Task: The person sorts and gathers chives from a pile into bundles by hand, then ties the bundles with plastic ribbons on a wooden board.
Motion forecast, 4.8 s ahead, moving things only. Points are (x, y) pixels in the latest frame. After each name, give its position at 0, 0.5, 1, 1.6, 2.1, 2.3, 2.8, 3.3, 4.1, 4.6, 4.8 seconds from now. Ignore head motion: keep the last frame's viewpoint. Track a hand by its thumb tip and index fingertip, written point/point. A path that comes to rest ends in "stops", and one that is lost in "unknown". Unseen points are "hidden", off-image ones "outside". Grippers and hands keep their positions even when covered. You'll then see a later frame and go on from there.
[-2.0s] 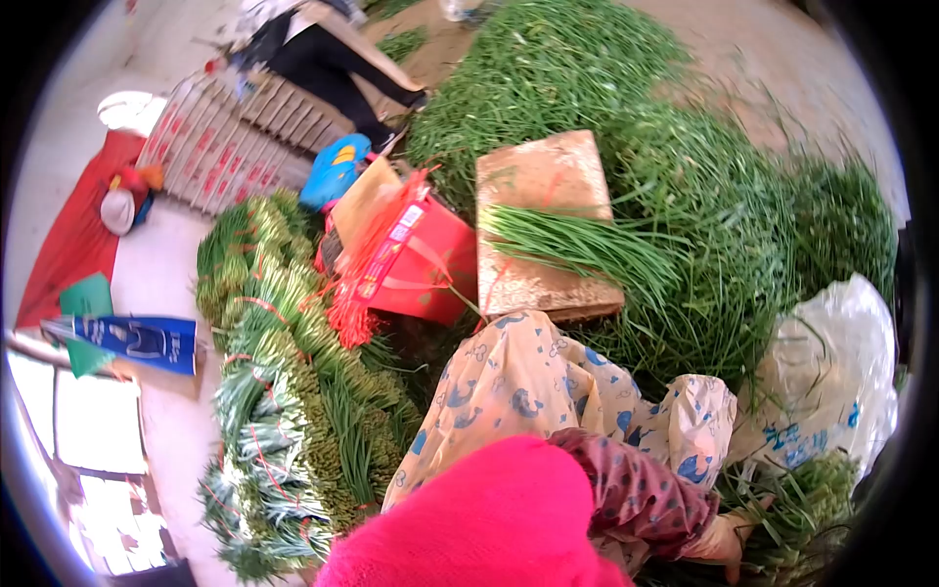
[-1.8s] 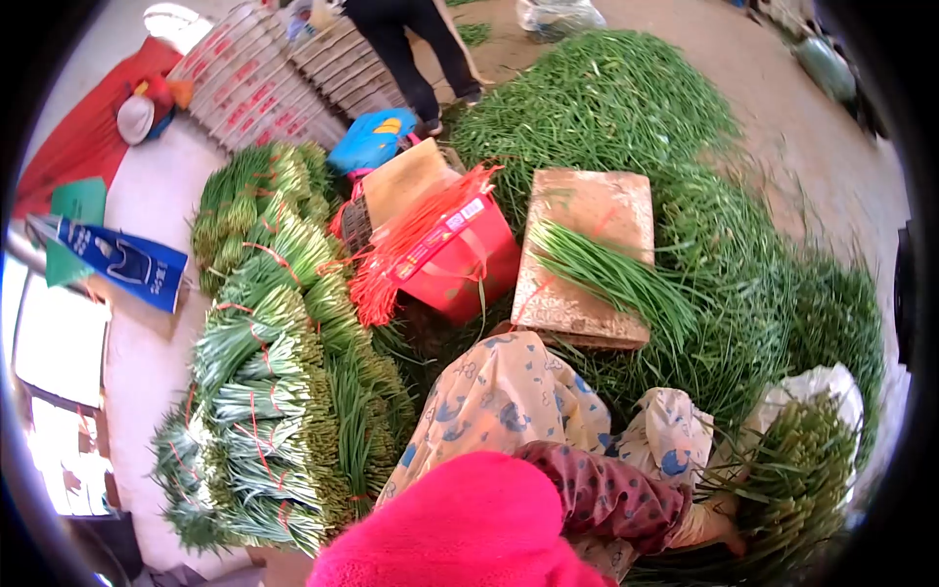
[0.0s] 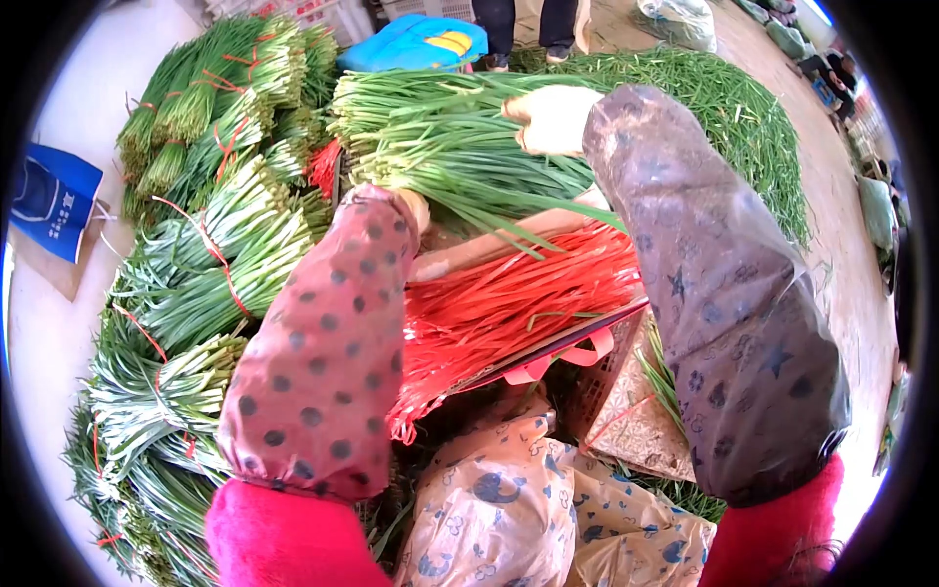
large armful of loose chives: (458, 139) (482, 152) (516, 141) stops
left hand: (433, 234)/(405, 222) (433, 233)/(434, 191) (416, 215)/(420, 183) (664, 483)/(698, 437) (691, 568)/(725, 552) outside outside outside outside outside outside
right hand: (516, 137)/(505, 109) (627, 150)/(615, 117) (809, 444)/(822, 412) outside outside outside outside outside outside outside outside

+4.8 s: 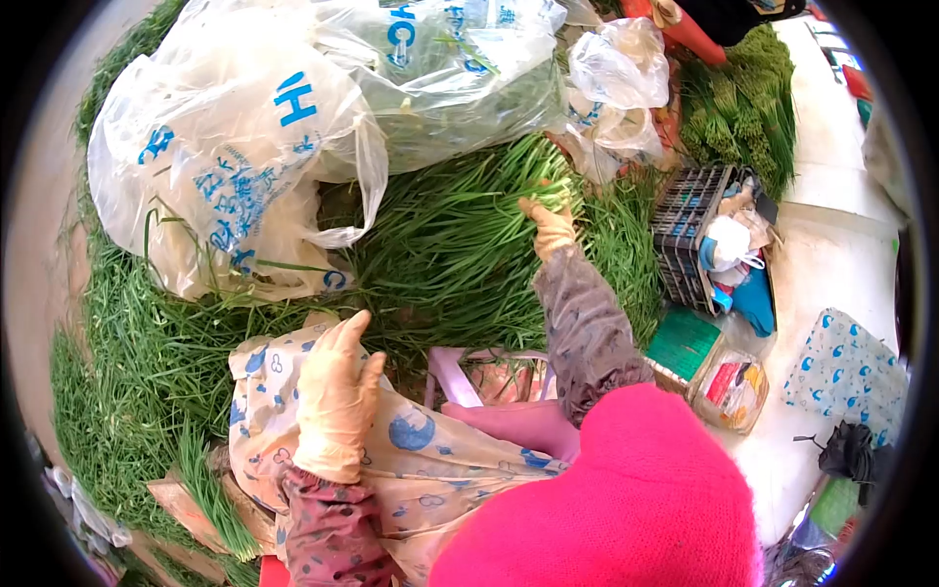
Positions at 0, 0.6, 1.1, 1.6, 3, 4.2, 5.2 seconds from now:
handful of green chives: (506, 223) (463, 267) (441, 301) (433, 315) (283, 362) outside (165, 583)
left hand: (376, 361)/(360, 315) (489, 317)/(462, 232) (479, 332)/(487, 300) (470, 333)/(473, 308) (292, 467)/(257, 436) outside outside/(215, 573)
right hand: (527, 206)/(541, 191) (468, 300)/(487, 254) (542, 279)/(514, 253) (435, 251)/(438, 257) (189, 327)/(177, 308) outside outside/(184, 586)

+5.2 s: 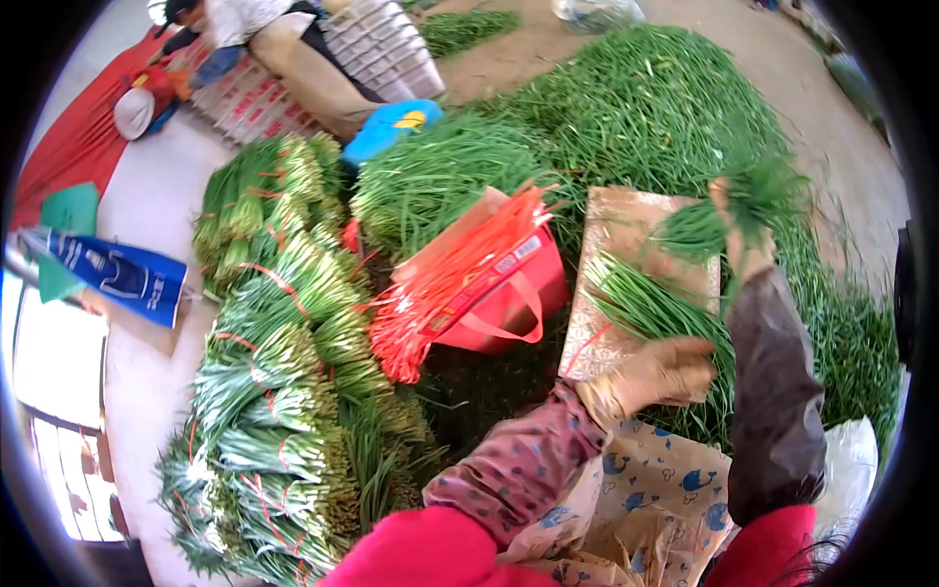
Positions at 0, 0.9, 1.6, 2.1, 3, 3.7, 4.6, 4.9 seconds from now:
handful of green chives: (741, 198) (632, 553) (616, 581) (601, 548) (593, 555) (572, 538) (574, 545) (580, 543)
left hand: (704, 371)/(707, 338) outside/(637, 559) outside (570, 584)/(603, 545) outside/(580, 562) (534, 567)/(563, 549) (521, 574)/(587, 549) (533, 575)/(592, 541)
right hand: (688, 201)/(692, 188) (708, 574)/(645, 516) (824, 498)/(819, 494) (671, 548)/(677, 525) (724, 519)/(724, 500) (777, 505)/(775, 489) (706, 504)/(711, 477) (745, 492)/(747, 479)

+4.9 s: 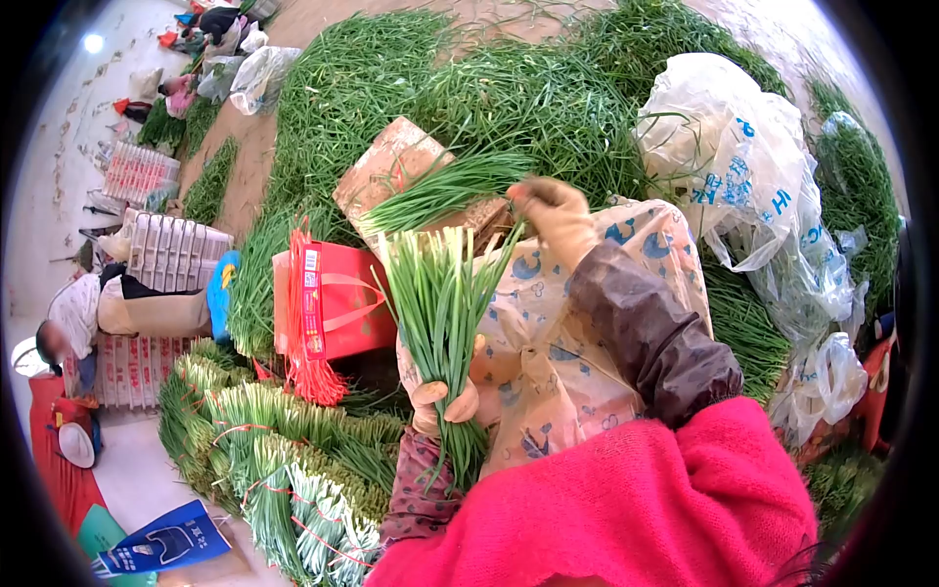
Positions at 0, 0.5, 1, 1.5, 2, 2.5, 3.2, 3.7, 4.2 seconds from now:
handful of green chives: (445, 340) (443, 332) (458, 337) (472, 342) (477, 341) (436, 332) (493, 333) (496, 338) (469, 355)
left hand: (439, 388)/(466, 336) (448, 379)/(457, 324) (458, 390)/(468, 327) (477, 378)/(499, 367) (477, 394)/(492, 368) (438, 379)/(424, 314) (527, 369)/(471, 298) (525, 356)/(520, 333) (483, 368)/(494, 330)
right hand: (518, 192)/(517, 187) (513, 214)/(515, 207) (510, 166)/(525, 119) (495, 218)/(488, 203) (451, 230)/(435, 213) (526, 303)/(483, 261) (494, 298)/(456, 241) (478, 252)/(477, 249) (613, 22)/(599, 18)

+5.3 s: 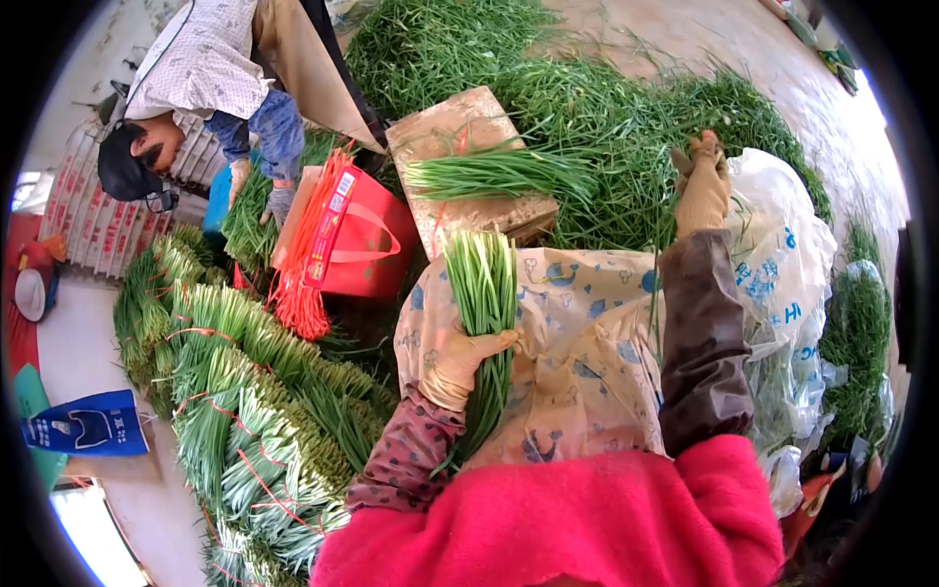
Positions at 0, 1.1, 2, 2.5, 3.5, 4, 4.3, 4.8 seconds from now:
handful of green chives: (486, 323) (513, 336) (627, 122) (523, 310) (458, 261) (423, 292) (411, 301) (433, 332)
left hand: (514, 336)/(508, 315) (493, 279)/(488, 254) (407, 257)/(404, 226) (507, 284)/(529, 235) (412, 213)/(401, 186) (341, 268)/(324, 244) (347, 282)/(324, 259) (342, 318)/(321, 284)
right hand: (691, 137)/(687, 138) (498, 279)/(512, 246) (642, 50)/(649, 22) (481, 257)/(471, 180) (524, 259)/(513, 198) (591, 208)/(588, 178) (484, 302)/(496, 293) (538, 230)/(536, 206)

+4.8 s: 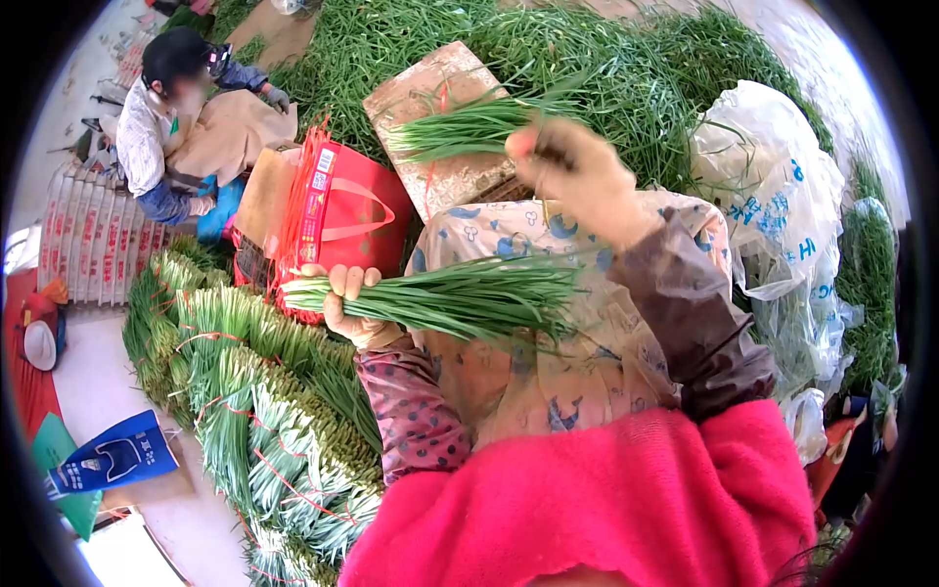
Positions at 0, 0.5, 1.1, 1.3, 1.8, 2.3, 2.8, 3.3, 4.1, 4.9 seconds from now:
handful of green chives: (433, 298) (415, 320) (433, 263) (431, 278) (454, 279) (467, 270) (495, 262) (515, 261) (420, 234) (467, 183)
left hand: (335, 297)/(308, 266) (320, 333)/(290, 303) (329, 307)/(363, 216) (370, 305)/(408, 212) (442, 260)/(449, 211) (476, 248)/(472, 214) (519, 255)/(524, 212) (545, 255)/(543, 226) (367, 210)/(352, 203) (450, 167)/(448, 164)
right hand: (528, 173)/(523, 149) (593, 244)/(587, 215) (458, 302)/(448, 254) (460, 330)/(442, 301) (493, 231)/(496, 204) (578, 83)/(584, 78) (455, 198)/(411, 142) (494, 157)/(489, 145) (534, 158)/(544, 130) (498, 149)/(485, 94)

